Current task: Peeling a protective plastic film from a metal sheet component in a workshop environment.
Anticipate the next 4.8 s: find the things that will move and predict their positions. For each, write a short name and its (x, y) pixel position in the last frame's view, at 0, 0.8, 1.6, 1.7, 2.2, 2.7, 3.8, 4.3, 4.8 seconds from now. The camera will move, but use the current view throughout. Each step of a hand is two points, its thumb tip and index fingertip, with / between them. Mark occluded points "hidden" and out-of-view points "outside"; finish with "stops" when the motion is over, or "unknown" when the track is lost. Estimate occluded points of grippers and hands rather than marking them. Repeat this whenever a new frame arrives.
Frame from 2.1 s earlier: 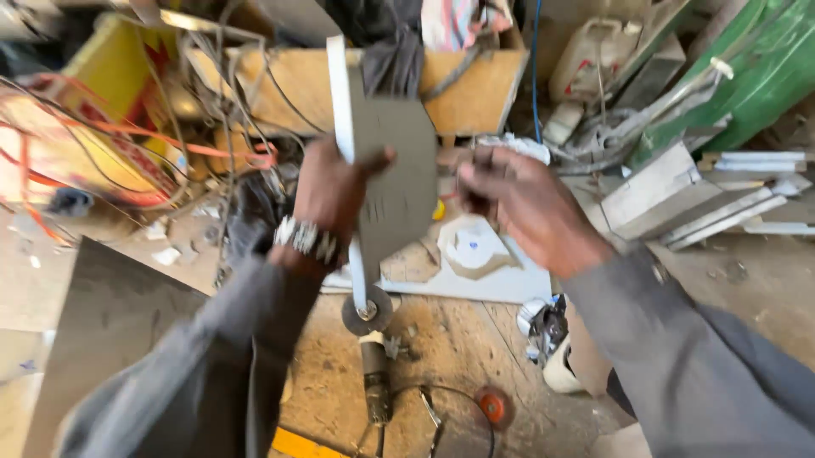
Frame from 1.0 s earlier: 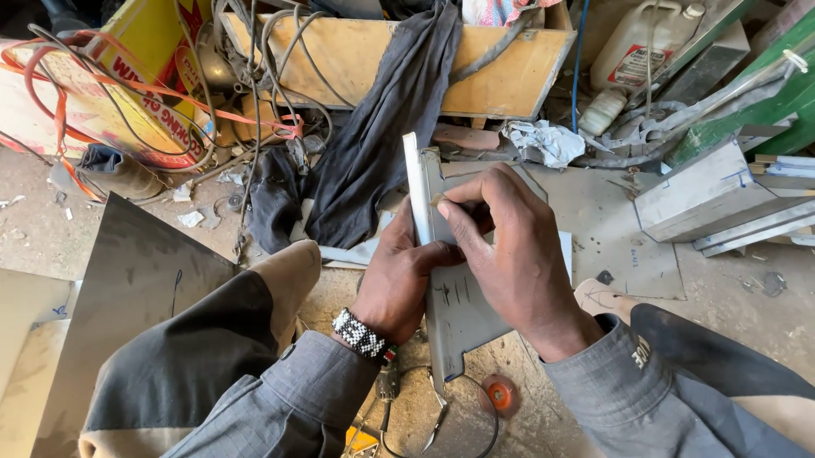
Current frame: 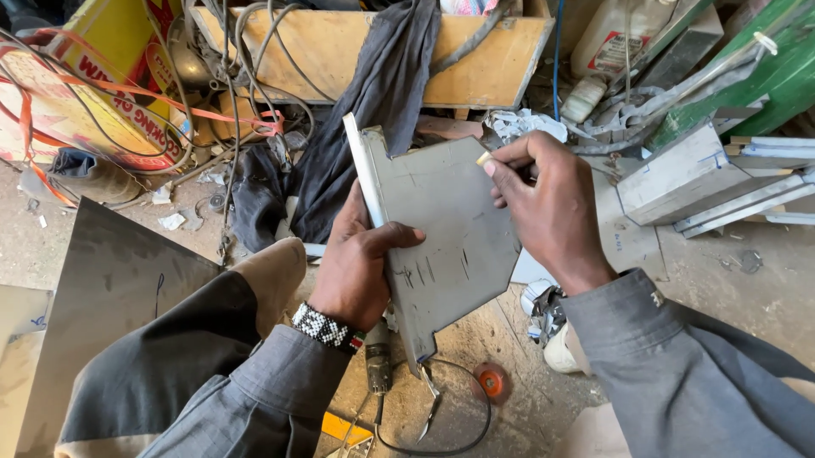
flanged metal sheet component: (439, 229) (400, 198) (376, 167) (380, 174) (363, 183) (353, 172) (417, 167) (423, 176) (404, 181)
small razor blade: (484, 159) (489, 204) (443, 231) (457, 216) (409, 261) hidden hidden hidden (450, 187)
left hand: (436, 235)/(411, 164) (371, 173)/(343, 147) (345, 168)/(309, 134) (348, 168)/(312, 132) (363, 185)/(306, 138) (363, 184)/(311, 143) (411, 236)/(425, 207) (408, 245)/(415, 184) (423, 236)/(421, 192)
right hand: (494, 162)/(500, 162) (498, 205)/(497, 201) (447, 243)/(453, 238) (458, 228)/(466, 223) (419, 268)/(423, 264) (425, 255)/(426, 245) (458, 199)/(456, 195) (466, 189)/(468, 167) (446, 194)/(459, 184)

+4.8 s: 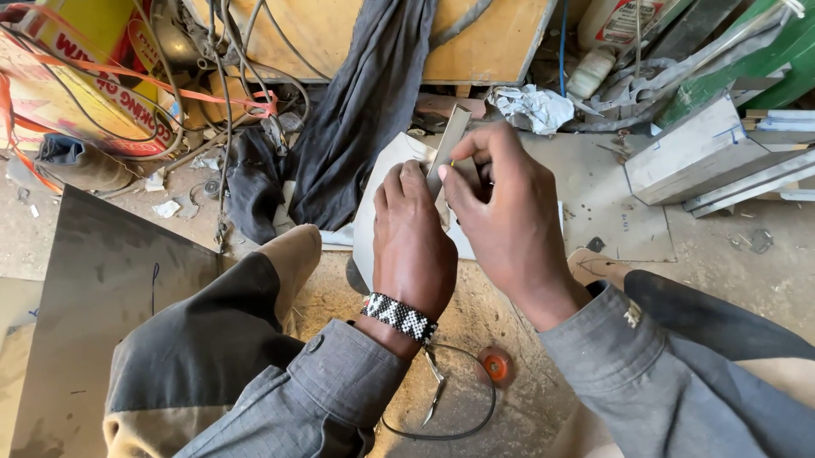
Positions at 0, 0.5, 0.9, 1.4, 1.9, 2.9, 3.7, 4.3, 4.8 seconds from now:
flanged metal sheet component: (401, 159) (366, 193) (366, 194) (353, 191) (409, 162) (447, 249) (430, 199) (425, 214) (418, 214)
long strip of protective film: hidden hidden hidden hidden (457, 167) (460, 156) (487, 137) (501, 131) (544, 121)
left hand: (423, 219)/(420, 171) (425, 216)/(422, 167) (424, 215)/(421, 170) (420, 210)/(404, 162) (421, 231)/(425, 173) (451, 234)/(452, 198) (439, 196)/(427, 165) (425, 154)/(410, 145) (375, 148)/(376, 144)
right hand: (447, 172)/(461, 160) (450, 170)/(451, 169) (444, 166)/(445, 167) (440, 175)/(443, 164) (463, 168)/(459, 178) (477, 150)/(475, 160) (523, 133)/(518, 132) (561, 112)/(561, 115) (640, 80)/(643, 94)

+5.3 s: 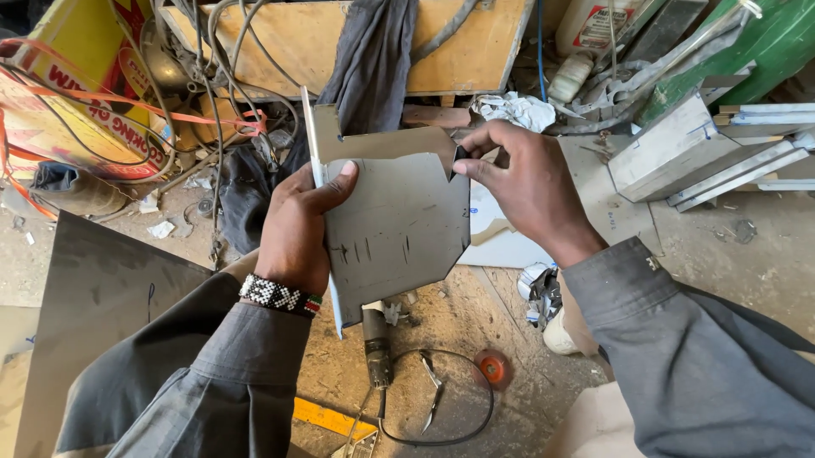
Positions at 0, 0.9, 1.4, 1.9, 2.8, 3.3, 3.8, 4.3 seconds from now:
flanged metal sheet component: (388, 214) (350, 186) (337, 170) (346, 162) (293, 155) (348, 144) (335, 154) (297, 140)
long strip of protective film: (461, 156) (461, 141) (465, 225) (468, 188) (418, 352) (411, 306) stops
left hand: (363, 160)/(362, 155) (296, 131)/(301, 141) (262, 132)/(276, 138) (274, 124)/(289, 117) (272, 159)/(245, 146) (319, 151)/(293, 123) (306, 148)/(278, 138) (261, 144)/(245, 151)
right hand: (459, 160)/(461, 145) (493, 142)/(497, 134) (473, 185)/(479, 186) (440, 189)/(446, 178) (376, 333)/(381, 334) (398, 221)/(406, 221) (408, 245)/(395, 242) (435, 229)/(427, 229)

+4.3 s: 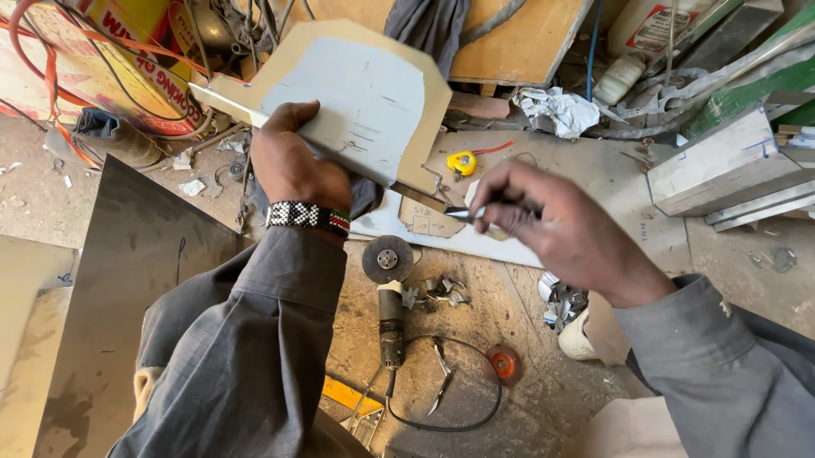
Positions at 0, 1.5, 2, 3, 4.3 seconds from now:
flanged metal sheet component: (350, 108) (402, 102) (396, 98) (420, 98) (418, 100)
small scrap of protective film: (463, 214) (490, 342) stops
left hand: (315, 108)/(298, 114) (367, 100)/(341, 88) (355, 92)/(324, 68) (377, 96)/(357, 73) (374, 91)/(352, 72)
right hand: (487, 214)/(477, 213) (459, 199)/(452, 202) (454, 197)/(449, 200) (471, 209)/(466, 203) (464, 204)/(465, 203)

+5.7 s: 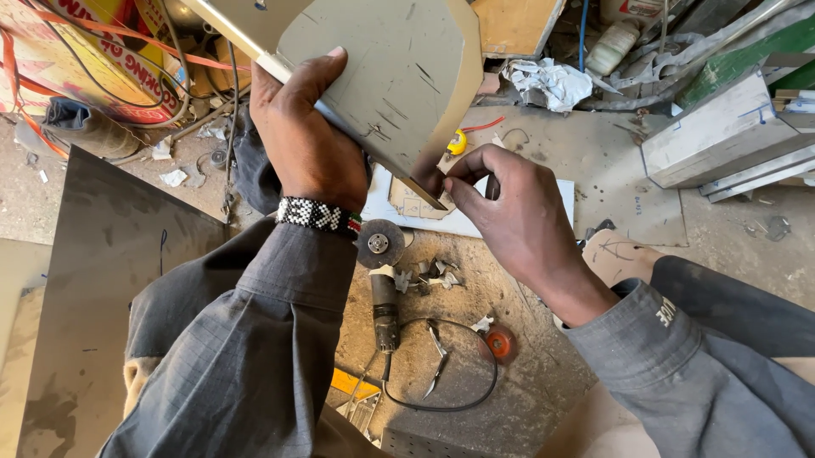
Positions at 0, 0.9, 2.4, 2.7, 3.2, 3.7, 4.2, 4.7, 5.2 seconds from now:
flanged metal sheet component: (378, 74) (358, 70) (393, 82) (393, 79) (389, 80) (450, 157) (474, 211) (485, 212) (484, 204)
left hand: (336, 61)/(304, 39) (308, 64)/(277, 60) (322, 64)/(311, 71) (325, 64)/(314, 68) (326, 65)/(314, 69) (437, 146)/(434, 116) (473, 193)/(485, 151) (475, 195)/(485, 166) (443, 151)/(444, 136)
right hand: (448, 183)/(444, 181) (449, 183)/(439, 158) (462, 173)/(464, 208) (434, 194)/(444, 199) (453, 193)/(444, 189) (503, 125)/(509, 151) (484, 135)/(491, 116) (518, 102)/(507, 105) (588, 80)/(563, 78)

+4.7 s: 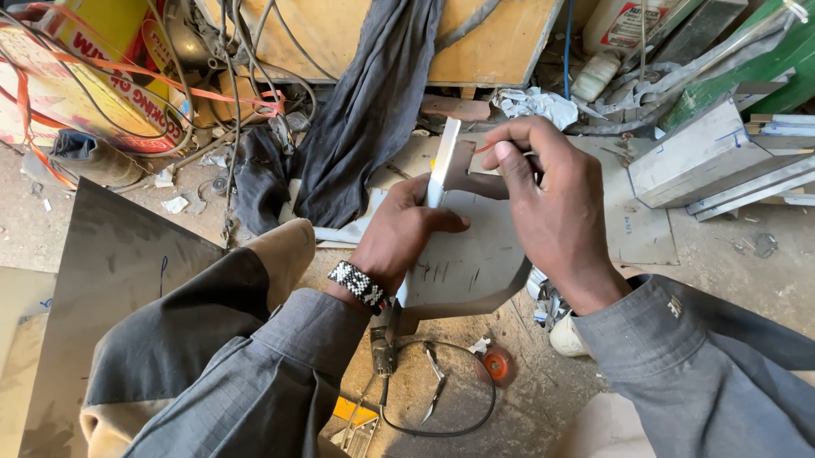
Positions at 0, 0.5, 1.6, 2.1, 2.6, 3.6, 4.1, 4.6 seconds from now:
flanged metal sheet component: (469, 244) (463, 234) (462, 201) (436, 226) (472, 203) (482, 197) stops
corded angle grinder: (382, 346) (382, 346) (382, 346) (382, 346) (382, 346) (390, 296) (549, 370) (593, 436)
left hand: (465, 223)/(474, 196) (433, 183)/(434, 170) (449, 188)/(427, 178) (433, 218)/(422, 212) (459, 207)/(443, 203) (432, 307)/(413, 305) (538, 412)/(518, 373) (569, 447)/(572, 424)
right hand: (499, 141)/(490, 143) (562, 120)/(540, 118) (526, 157)/(512, 159) (593, 140)/(587, 145) (644, 139)/(630, 135) (559, 161)/(551, 165) (601, 158)/(594, 164) (647, 201)/(635, 203)

